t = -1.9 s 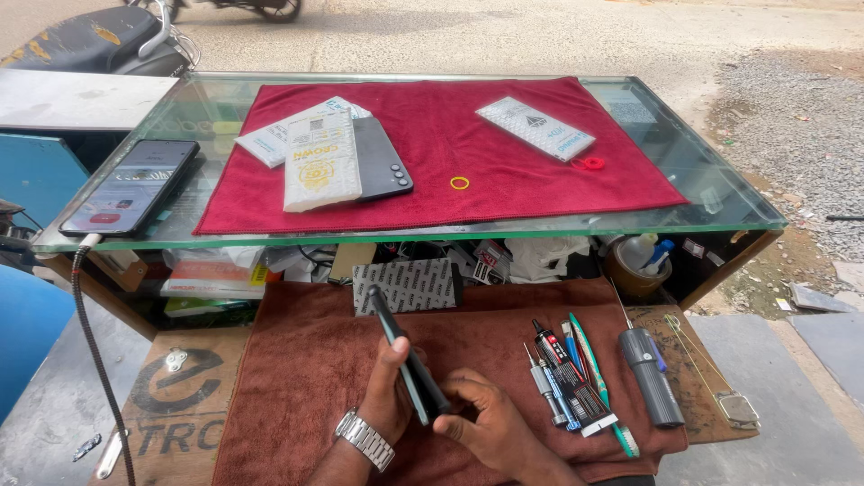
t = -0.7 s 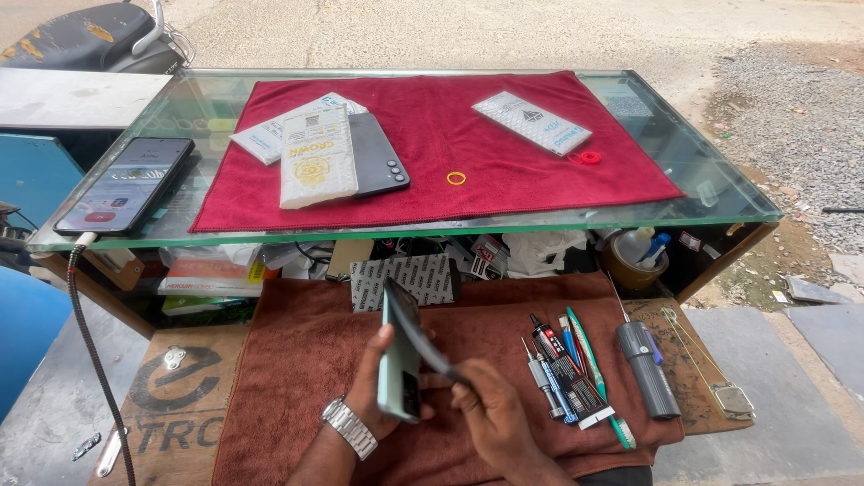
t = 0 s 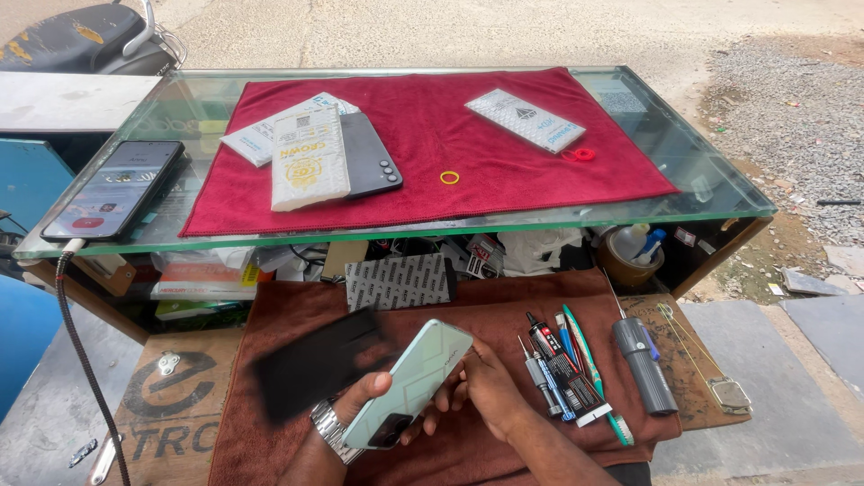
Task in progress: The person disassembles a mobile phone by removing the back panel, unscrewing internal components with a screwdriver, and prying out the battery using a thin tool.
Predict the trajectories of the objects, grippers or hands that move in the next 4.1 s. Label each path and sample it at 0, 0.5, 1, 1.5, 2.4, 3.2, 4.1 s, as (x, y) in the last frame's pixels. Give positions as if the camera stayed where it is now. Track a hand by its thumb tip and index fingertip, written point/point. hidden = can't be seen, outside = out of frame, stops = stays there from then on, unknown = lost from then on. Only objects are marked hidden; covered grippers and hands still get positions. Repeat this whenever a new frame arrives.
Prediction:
mint green smartphone: (409, 385) (403, 361) (401, 359) (419, 365) (442, 329) (407, 359) (415, 356)
black phone case: (321, 364) (254, 410) stops
left hand: (380, 374)/(447, 375) (381, 336)/(428, 354) (371, 324)/(428, 346) (408, 343)/(435, 352) (375, 328)/(413, 328) (402, 358)/(409, 334) (432, 367)/(407, 330)
right hand: (462, 349)/(439, 354) (450, 368)/(442, 354) (446, 376)/(440, 370) (479, 346)/(466, 331) (481, 358)/(482, 331) (429, 425)/(426, 394) (453, 408)/(438, 375)

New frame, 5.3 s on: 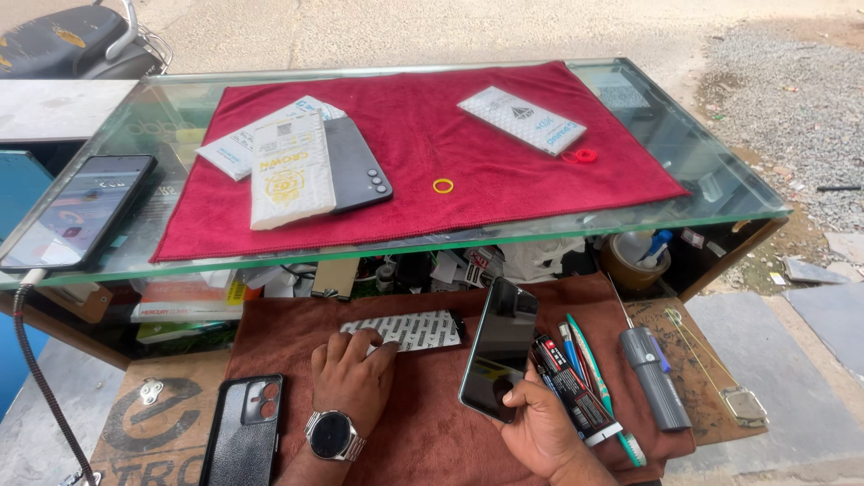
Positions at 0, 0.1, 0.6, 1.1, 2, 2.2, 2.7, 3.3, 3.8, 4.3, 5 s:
mint green smartphone: (499, 350) (499, 352) (497, 352) (461, 347) (380, 359) (380, 359) (380, 361) (384, 362) (397, 358) (448, 373) (451, 394)
phone screen panel with printed grey backing: (402, 332) (401, 335) (393, 300) stops
black and red glue tube: (575, 389) (575, 389) (575, 389) (575, 389) (599, 370) (639, 370) (663, 428) stops
thin metal blade: hidden hidden hidden hidden hidden (562, 382) hidden hidden (566, 376) (492, 398) hidden
left hand: (389, 356)/(392, 346) (388, 353)/(388, 345) (405, 361)/(389, 316) (461, 376)/(419, 322) (344, 343)/(396, 346) (335, 344)/(396, 348) (333, 345)/(396, 347) (342, 345)/(400, 345) (382, 353)/(405, 345) (463, 398)/(429, 341) (414, 420)/(427, 347)
right hand: (510, 396)/(501, 342) (509, 399)/(502, 344) (508, 399)/(500, 344) (464, 403)/(463, 361) (585, 381)/(598, 352) (623, 381)/(634, 352) (567, 408)/(569, 388) (565, 417)/(570, 401) (549, 377)/(548, 379) (500, 374)/(471, 386) (509, 373)/(498, 381)

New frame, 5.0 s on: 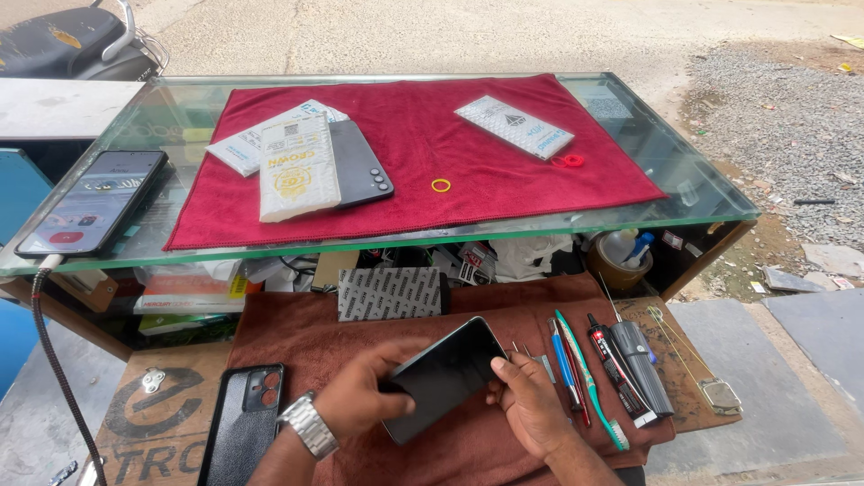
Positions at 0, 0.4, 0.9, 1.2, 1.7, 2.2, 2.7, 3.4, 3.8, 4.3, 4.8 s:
mint green smartphone: (443, 379) (426, 351) (397, 354) (383, 355) (379, 357) (384, 354) (384, 353) (383, 353) (382, 354) (394, 356) (383, 351)
thin metal blade: hidden hidden (479, 368) (484, 362) (439, 403) (454, 385) (437, 388) (432, 389) (426, 391) (430, 391) (470, 356)
left hand: (408, 403)/(420, 336) (434, 339)/(399, 322) (408, 348)/(385, 330) (376, 340)/(389, 336) (366, 338)/(386, 344) (374, 336)/(389, 349) (378, 336)/(384, 345) (376, 335)/(383, 346) (380, 337)/(385, 344) (394, 339)/(393, 345) (383, 342)/(380, 341)
right hand: (497, 359)/(487, 367) (437, 412)/(443, 392) (473, 379)/(477, 371) (479, 373)/(476, 360) (457, 392)/(452, 391) (454, 404)/(454, 372) (439, 398)/(435, 395) (433, 397)/(435, 400) (426, 400)/(425, 401) (433, 403)/(430, 402) (437, 405)/(443, 401)

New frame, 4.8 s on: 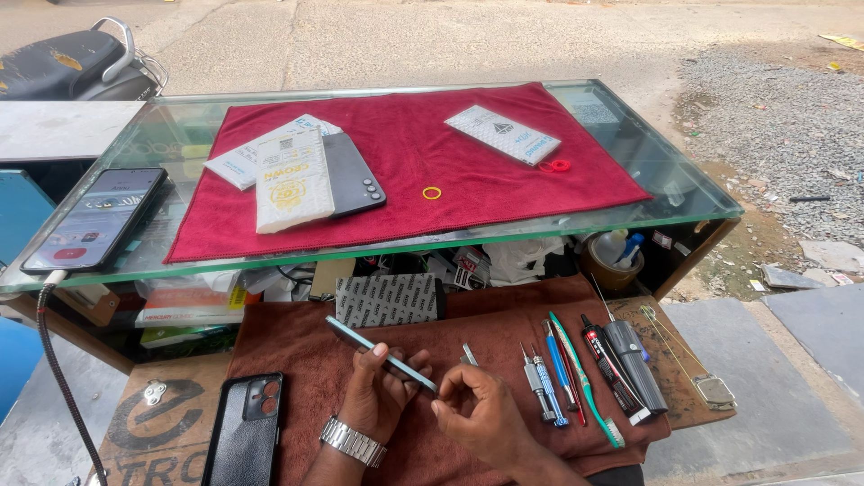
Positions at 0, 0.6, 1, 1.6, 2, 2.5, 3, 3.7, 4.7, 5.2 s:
mint green smartphone: (383, 355) (392, 358) (390, 354) (388, 351) (389, 353) (387, 353) (390, 354) (421, 379) (428, 389) (429, 391)
thin metal blade: (470, 355) (470, 355) (470, 355) (470, 355) (470, 355) (470, 355) (447, 354) (462, 314) (469, 322) (471, 323)
SIM card tray: hidden hidden (449, 388) (472, 372) (499, 238) (490, 202) stops
left hand: (383, 345)/(380, 346) (396, 344)/(383, 343) (397, 343)/(379, 340) (395, 341)/(374, 341) (397, 343)/(377, 341) (390, 343)/(374, 340) (390, 344)/(387, 337) (427, 366)/(415, 336) (442, 378)/(433, 353) (446, 382)/(435, 355)
right hand: (436, 407)/(443, 402) (446, 400)/(450, 402) (445, 399)/(453, 389) (470, 379)/(470, 364) (500, 242)/(504, 244) (491, 250)/(496, 238) (451, 371)/(459, 374) (464, 318)/(469, 297) (468, 319)/(473, 313) (473, 318)/(477, 313)

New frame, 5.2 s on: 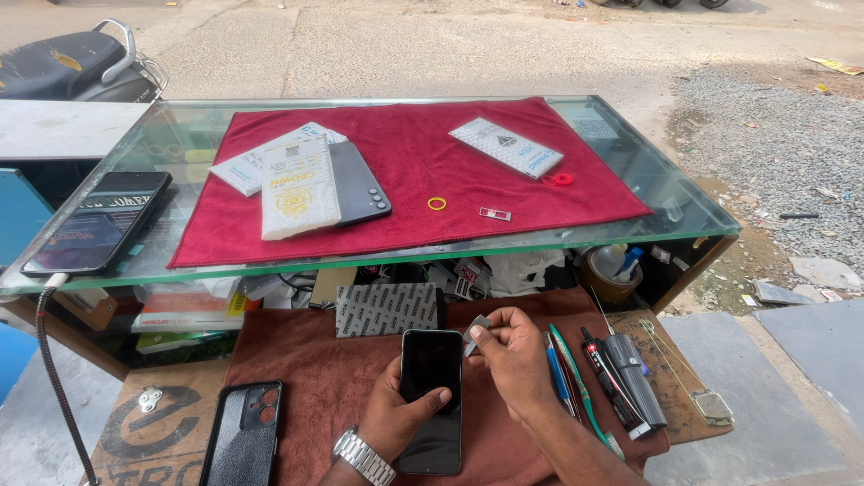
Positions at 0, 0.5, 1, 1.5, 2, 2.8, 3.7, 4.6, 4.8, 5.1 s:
mint green smartphone: (431, 401) (431, 406) (426, 404) (421, 392) (426, 396) (425, 394) (416, 385) (435, 412) (442, 425) (442, 425)
thin metal blade: (475, 333) (481, 343) (472, 336) (460, 360) (463, 354) (466, 371) (449, 404) (506, 358) (500, 338) (476, 354)
left hand: (448, 393)/(437, 365) (451, 402)/(442, 376) (444, 393)/(437, 365) (429, 374)/(425, 356) (440, 383)/(430, 358) (436, 378)/(428, 356) (425, 366)/(417, 352) (434, 404)/(447, 383) (444, 423)/(452, 415) (447, 425)/(450, 422)
right hand: (477, 328)/(480, 323) (476, 334)/(484, 331) (472, 327)/(480, 323) (461, 354)/(468, 348) (458, 364)/(467, 356) (462, 368)/(471, 361) (448, 419)/(457, 402) (512, 354)/(502, 350) (504, 350)/(498, 341) (481, 361)/(473, 348)

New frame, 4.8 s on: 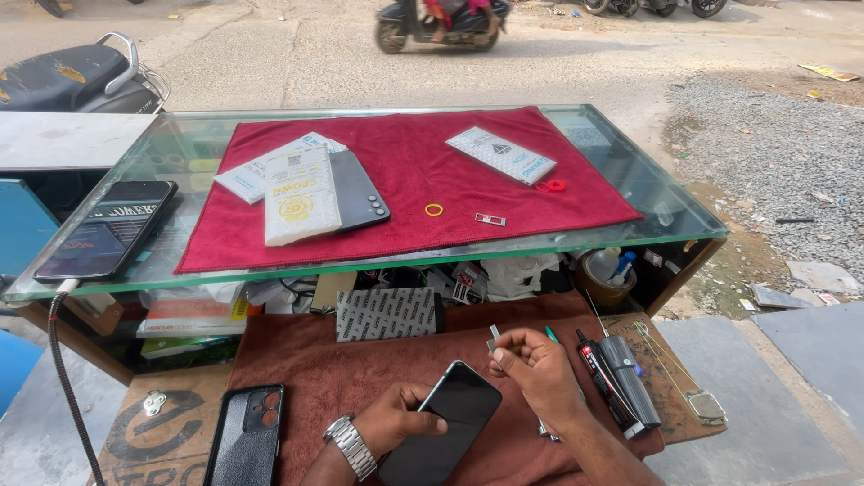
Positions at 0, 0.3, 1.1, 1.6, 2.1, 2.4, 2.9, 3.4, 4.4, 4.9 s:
mint green smartphone: (440, 425) (440, 425) (439, 423) (439, 428) (441, 429) (433, 371) (397, 369) stops
thin metal blade: (495, 339) (472, 354) (469, 355) (471, 364) (454, 376) (457, 372) (460, 364) (441, 369) (435, 367) (438, 375)
left hand: (442, 423)/(449, 415) (445, 425)/(447, 422) (445, 423)/(435, 425) (445, 430)/(447, 427) (447, 428)/(450, 425) (348, 332)/(418, 343) (387, 342)/(366, 332) (398, 347)/(357, 337) stops
right hand: (500, 350)/(494, 342) (477, 361)/(469, 349) (474, 367)/(469, 362) (480, 367)/(477, 362) (467, 373)/(455, 381) (486, 364)/(472, 360) (465, 381)/(454, 374) (449, 382)/(445, 374) (449, 378)/(448, 378) (442, 387)/(442, 381)

